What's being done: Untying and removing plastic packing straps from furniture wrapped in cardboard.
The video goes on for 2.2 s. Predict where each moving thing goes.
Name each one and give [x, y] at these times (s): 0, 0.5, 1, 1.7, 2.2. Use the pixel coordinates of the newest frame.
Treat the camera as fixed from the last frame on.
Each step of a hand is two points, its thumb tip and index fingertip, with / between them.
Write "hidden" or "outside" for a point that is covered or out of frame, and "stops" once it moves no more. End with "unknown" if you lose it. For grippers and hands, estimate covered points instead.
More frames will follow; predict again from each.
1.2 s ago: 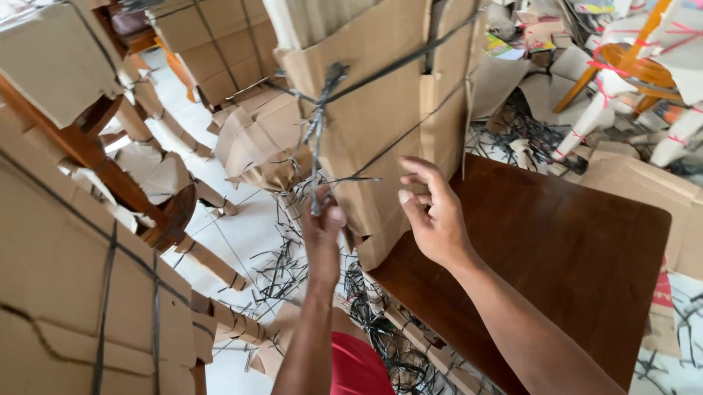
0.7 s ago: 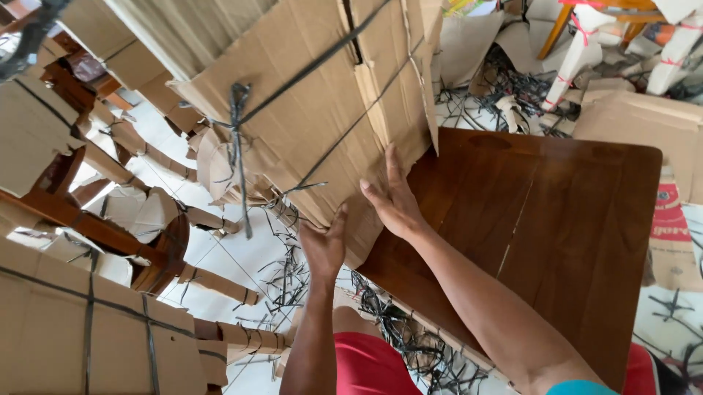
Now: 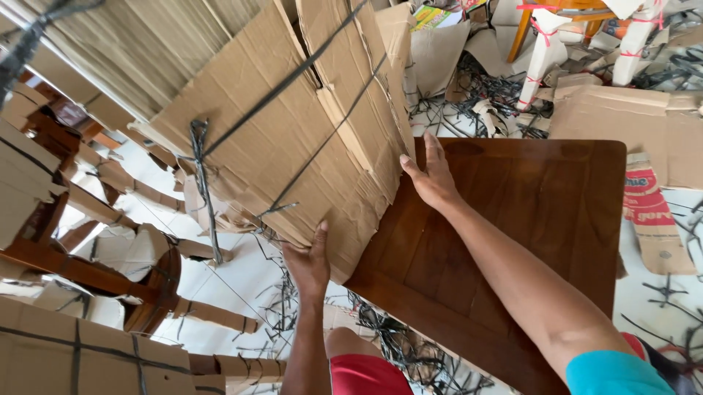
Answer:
wooden chair with cardboard-wrapped backrest: [379, 197] [381, 199] [405, 197] [413, 182] [401, 187]
left hand: [330, 228]/[295, 220] [331, 218]/[304, 207] [331, 210]/[299, 215] [338, 202]/[308, 204] [304, 218]/[306, 222]
right hand: [401, 156]/[427, 133] [391, 186]/[399, 170] [488, 262]/[471, 236] [503, 244]/[494, 236] [499, 244]/[490, 233]

